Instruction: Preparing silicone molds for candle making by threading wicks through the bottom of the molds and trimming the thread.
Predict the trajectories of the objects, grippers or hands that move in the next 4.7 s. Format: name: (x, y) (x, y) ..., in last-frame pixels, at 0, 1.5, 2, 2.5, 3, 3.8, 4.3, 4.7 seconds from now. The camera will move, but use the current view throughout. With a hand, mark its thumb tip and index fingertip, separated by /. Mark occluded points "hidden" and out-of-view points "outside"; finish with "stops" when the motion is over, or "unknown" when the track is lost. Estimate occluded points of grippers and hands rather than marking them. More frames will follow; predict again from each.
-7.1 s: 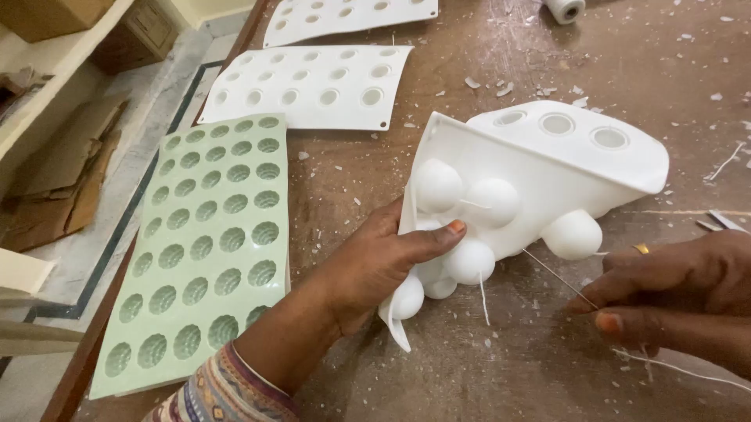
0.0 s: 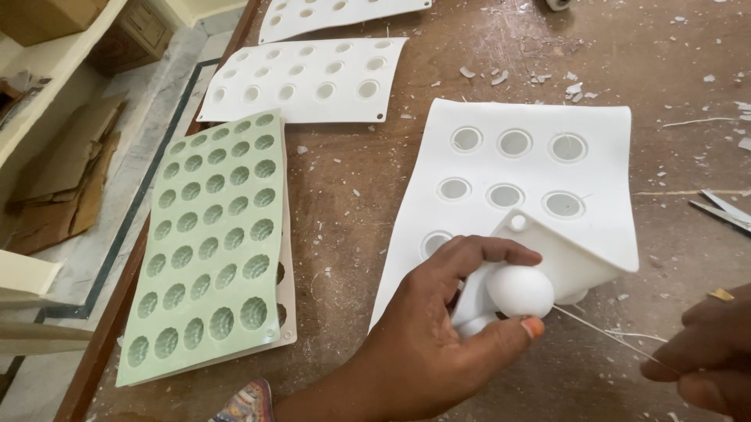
white silicone sphere mold: (510, 211) (510, 213) (510, 220) (502, 218) (502, 217) (525, 237) stops
long metal needle: (613, 338) (578, 332) (575, 341) (601, 353) (510, 264) (580, 322) (586, 295) (584, 275)
short white wick piece: (640, 336) hidden (611, 396) hidden hidden hidden hidden hidden
left hand: (533, 326)/(535, 272) (563, 337)/(562, 281) (542, 315)/(563, 282) (545, 311)/(551, 276) (549, 327)/(562, 285) (578, 381)/(585, 383) (594, 398)/(591, 384) (578, 378)/(578, 364)
right hand: (690, 380)/(668, 356) (607, 363)/(602, 345) (596, 353)/(609, 351) (619, 380)/(638, 368) (587, 328)/(601, 321) (615, 333)/(585, 310) (610, 258)/(599, 263) (587, 289)/(586, 287)

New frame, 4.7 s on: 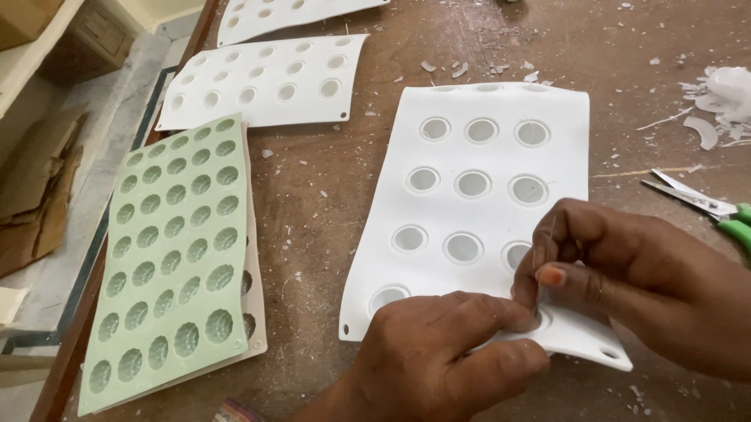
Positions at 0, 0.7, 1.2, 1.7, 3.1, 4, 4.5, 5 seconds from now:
white silicone sphere mold: (475, 225) (475, 217) (479, 212) (482, 224) (473, 233) (466, 209) stops
long metal needle: (544, 260) (549, 241) (560, 230) (554, 243) (564, 222) (598, 244) (483, 206) hidden
short white wick piece: hidden (543, 365) (537, 342) (543, 320) (540, 335) hidden hidden hidden
white wick thread from spool: hidden (647, 315) (647, 315) (647, 315) (647, 315) (647, 315) (647, 315) (596, 259)
left hand: (535, 365)/(534, 351) (512, 326)/(512, 316) (514, 334)/(513, 317) (521, 347)/(521, 354) (537, 389)/(540, 366) (641, 357)/(653, 331) (618, 311)/(636, 265) (464, 249)/(478, 246)
right hand: (548, 274)/(547, 272) (561, 228)/(551, 242) (574, 204)/(555, 218) (570, 209)/(544, 233) (590, 188)/(570, 206) (614, 237)/(608, 237) (605, 315)/(581, 304) (609, 283)/(617, 275)

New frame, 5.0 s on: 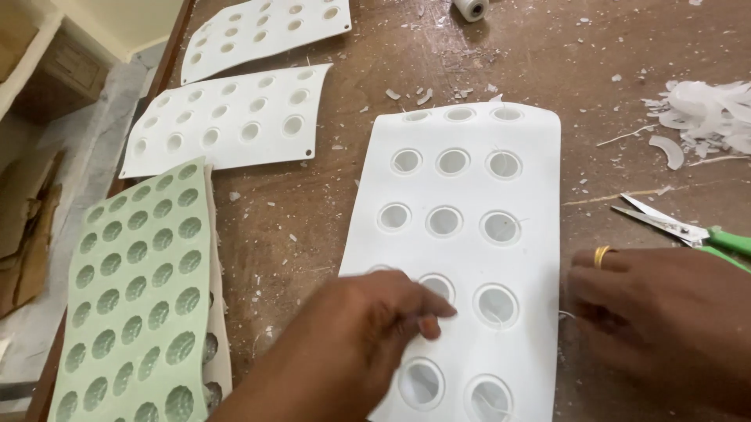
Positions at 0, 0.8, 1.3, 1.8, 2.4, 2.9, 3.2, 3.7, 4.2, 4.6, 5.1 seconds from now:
long metal needle: hidden hidden (478, 323) (494, 340) (514, 361) (516, 362) (518, 363) (519, 366) (519, 367) (510, 370) (503, 379)
white wick thread from spool: (567, 314) (547, 318) (532, 321) (523, 334) (528, 305) (525, 314) (526, 318) (524, 321) (523, 326) (519, 330) (513, 335)
left hand: (423, 322)/(438, 317) (505, 341)/(495, 341) (489, 333)/(506, 321) (507, 349)/(512, 354) (508, 340)/(482, 272) (507, 338)/(481, 258) (507, 342)/(482, 258) (508, 343)/(486, 258) (509, 345)/(490, 258) (501, 335)/(504, 318) (503, 356)/(499, 354)
right hand: (585, 332)/(592, 322) (539, 358)/(538, 337) (560, 334)/(569, 321) (552, 347)/(549, 331) (548, 317)/(563, 309) (539, 331)/(542, 325) (544, 336)/(548, 327) (545, 341)/(550, 332) (548, 341)/(552, 338) (545, 324)/(545, 314) (545, 356)/(534, 330)

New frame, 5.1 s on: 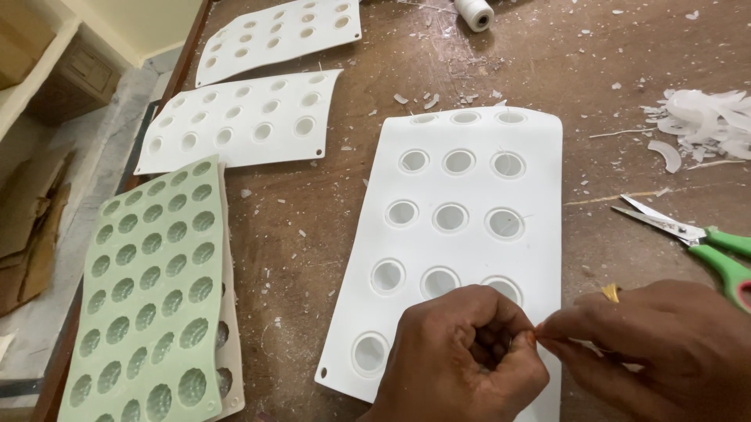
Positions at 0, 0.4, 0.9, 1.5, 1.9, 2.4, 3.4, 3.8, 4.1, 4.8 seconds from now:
long metal needle: (527, 372) (521, 379) (543, 368) (543, 370) (542, 370) (542, 371) (547, 380) (545, 381) (545, 382) (556, 395)
white wick thread from spool: (536, 332) (539, 328) (542, 323) (546, 318) (545, 318) (544, 319) (561, 335) (559, 342) (557, 343) (572, 360)
left hand: (527, 351)/(523, 349) (521, 328)/(526, 321) (542, 342)/(512, 312) (545, 341)/(514, 315) (547, 340)/(515, 315) (548, 342)/(517, 316) (553, 352)/(520, 316) (558, 357)/(523, 318) (555, 357)/(526, 317) (569, 371)/(537, 326)
right hand: (564, 357)/(553, 331) (568, 320)/(574, 312) (568, 331)/(572, 322) (562, 333)/(572, 326) (562, 337)/(571, 326) (566, 335)/(568, 322) (576, 339)/(559, 331) (569, 336)/(568, 332) (566, 340)/(567, 334) (575, 345)/(565, 346)

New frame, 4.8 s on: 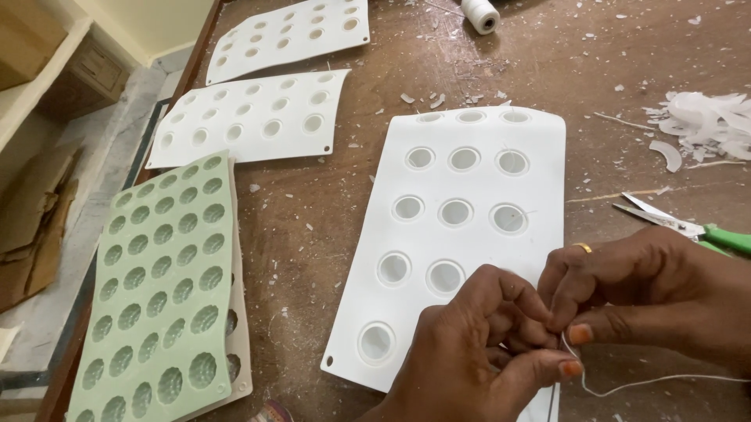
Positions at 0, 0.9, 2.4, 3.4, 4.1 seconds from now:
long metal needle: (554, 381) (533, 376) (520, 394) (520, 400) (529, 405)
green-handled scissors: (697, 232) (697, 232) outside outside (623, 419)
white wick thread from spool: (570, 349) (566, 323) (584, 336) (569, 332) (572, 332)
left hand: (567, 357)/(537, 316) (546, 340)/(553, 323) (526, 331)/(530, 327) (523, 324)/(526, 323) (535, 335)/(537, 325)
right hand: (573, 336)/(563, 337) (601, 327)/(596, 315) outside outside outside

